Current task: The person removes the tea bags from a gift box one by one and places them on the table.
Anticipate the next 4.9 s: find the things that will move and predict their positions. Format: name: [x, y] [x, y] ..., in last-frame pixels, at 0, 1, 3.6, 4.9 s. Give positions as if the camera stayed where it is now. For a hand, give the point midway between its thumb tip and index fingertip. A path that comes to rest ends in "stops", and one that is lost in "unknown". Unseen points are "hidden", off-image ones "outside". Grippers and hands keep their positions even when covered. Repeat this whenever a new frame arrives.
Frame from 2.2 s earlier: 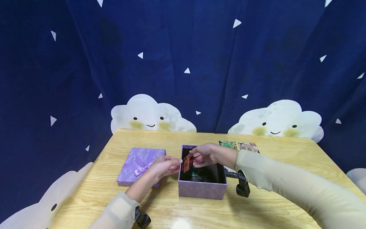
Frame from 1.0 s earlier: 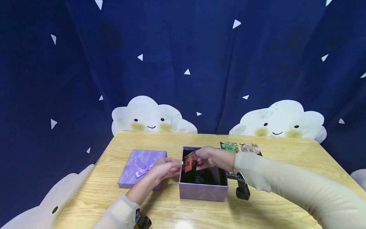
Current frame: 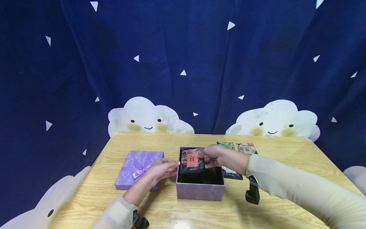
red-label tea bag: [192, 162] [213, 167] hidden [254, 169]
right hand: [199, 157] [216, 161] unknown

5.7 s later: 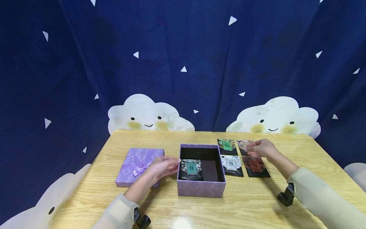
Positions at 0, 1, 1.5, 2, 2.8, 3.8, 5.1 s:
teal-label tea bag: [192, 169] [192, 169] [192, 169] [192, 169] [190, 168] [186, 163] [190, 162]
right hand: [248, 149] [216, 142] [204, 148] [197, 159] [197, 160] [190, 155] [196, 159]

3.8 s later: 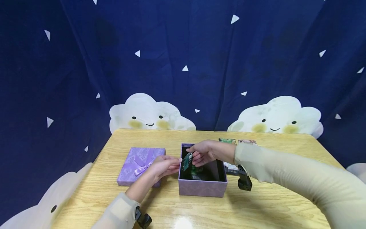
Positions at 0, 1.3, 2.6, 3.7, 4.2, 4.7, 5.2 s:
teal-label tea bag: [187, 162] [191, 162] [201, 161] [212, 155] [217, 155] [224, 158] [232, 161]
right hand: [191, 154] [197, 159] [214, 158] [222, 154] [227, 155] [234, 158] [241, 161]

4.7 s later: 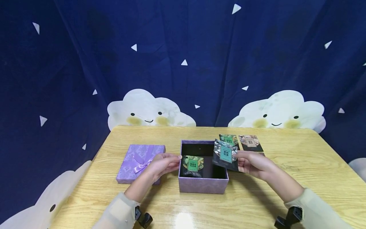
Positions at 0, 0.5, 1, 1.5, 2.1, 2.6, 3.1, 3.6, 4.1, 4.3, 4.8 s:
teal-label tea bag: [225, 155] [233, 159] [241, 164] [242, 174] [242, 187] [239, 188] stops
right hand: [235, 155] [242, 159] [249, 164] [251, 174] [251, 181] [249, 184] [249, 183] [250, 182] [249, 168] [243, 158] [225, 148]

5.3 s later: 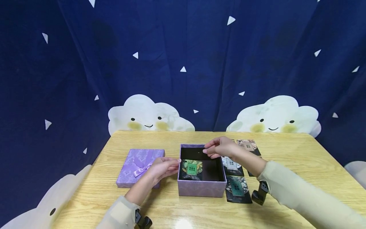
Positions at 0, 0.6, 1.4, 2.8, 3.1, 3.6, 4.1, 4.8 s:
green-label tea bag: [192, 170] [192, 170] [191, 170] [185, 163] [186, 162] [191, 159] [195, 160] [201, 153]
right hand: [206, 150] [197, 156] [197, 163] [188, 161] [190, 161] [198, 157] [205, 156] [212, 151]

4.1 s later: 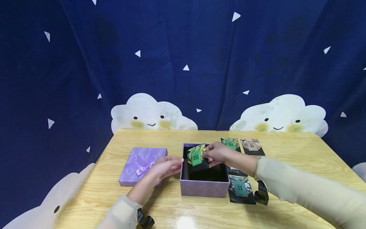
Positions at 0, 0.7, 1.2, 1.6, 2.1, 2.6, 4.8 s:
green-label tea bag: [197, 159] [204, 152] [213, 149] [219, 150] [229, 152] [239, 155] hidden
right hand: [208, 155] [215, 151] [223, 148] [228, 148] [240, 152] [251, 156] unknown

